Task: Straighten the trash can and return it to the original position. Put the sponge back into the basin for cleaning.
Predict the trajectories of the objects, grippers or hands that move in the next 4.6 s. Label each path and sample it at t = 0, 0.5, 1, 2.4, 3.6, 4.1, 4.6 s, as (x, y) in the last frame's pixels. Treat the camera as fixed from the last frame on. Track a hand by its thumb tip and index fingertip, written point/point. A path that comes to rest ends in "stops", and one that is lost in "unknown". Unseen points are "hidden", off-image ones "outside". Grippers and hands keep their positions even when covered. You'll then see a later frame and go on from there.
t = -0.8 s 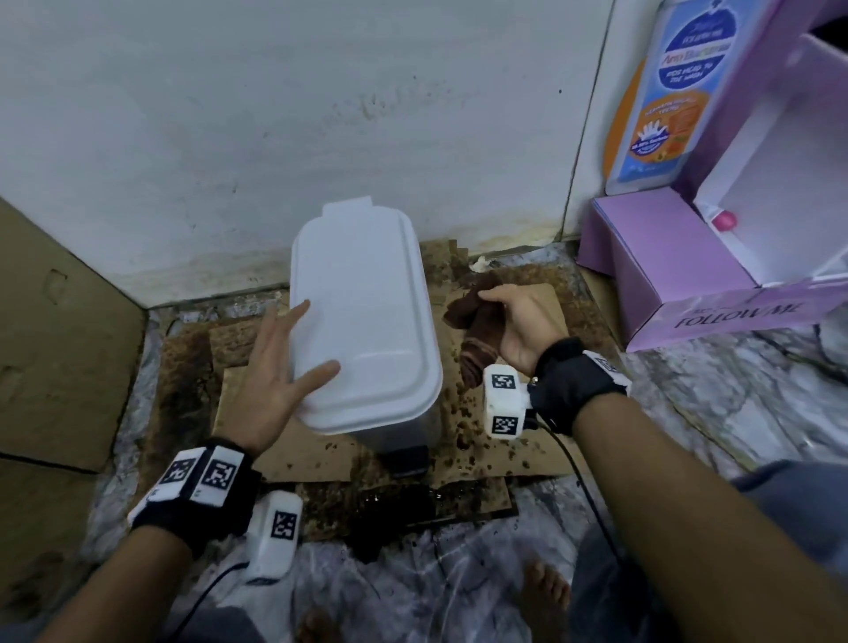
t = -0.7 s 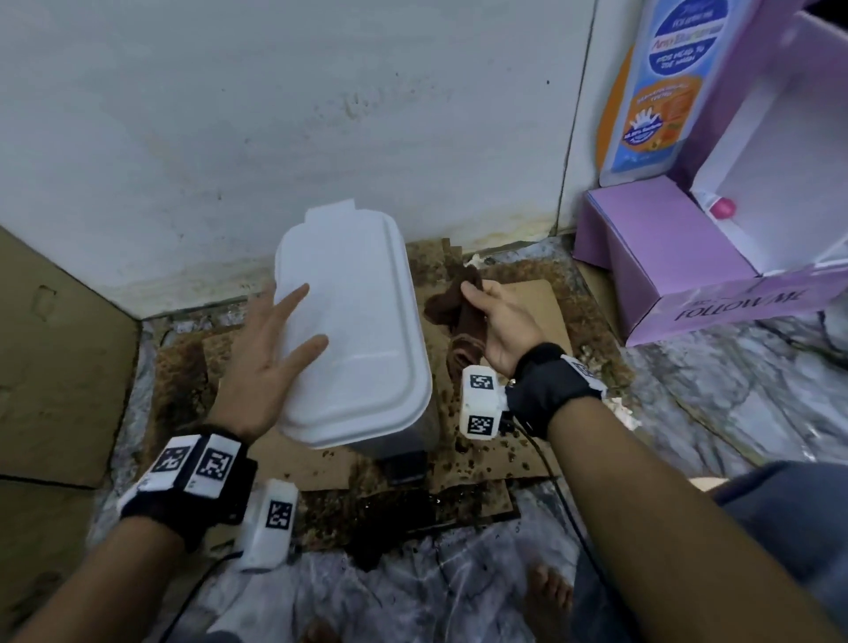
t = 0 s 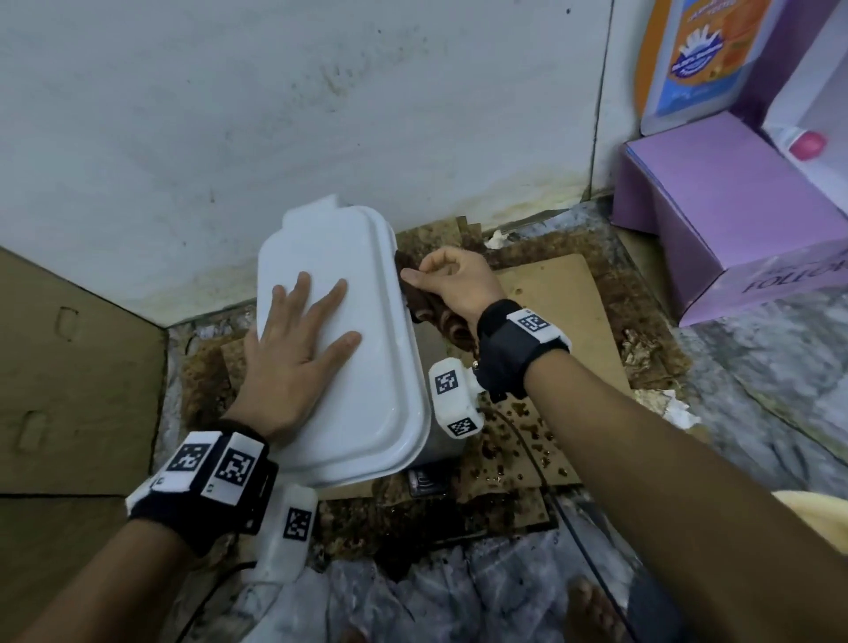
white pedal trash can: (347, 351) (344, 352) (346, 353) (318, 395) (332, 409) stops
brown sponge: (427, 305) (436, 334) (411, 277) (412, 466) (139, 486) (159, 458) (768, 408)
left hand: (354, 335)/(344, 280) (356, 336)/(345, 281) (355, 337)/(345, 279) (294, 455)/(286, 366) (72, 491)/(94, 438) (121, 457)/(116, 418) (657, 390)/(749, 320)
right hand: (403, 274)/(422, 275) (409, 311)/(427, 304) (392, 254)/(409, 247) (396, 459)/(403, 440) (138, 548)/(180, 441) (207, 443)/(170, 409) outside

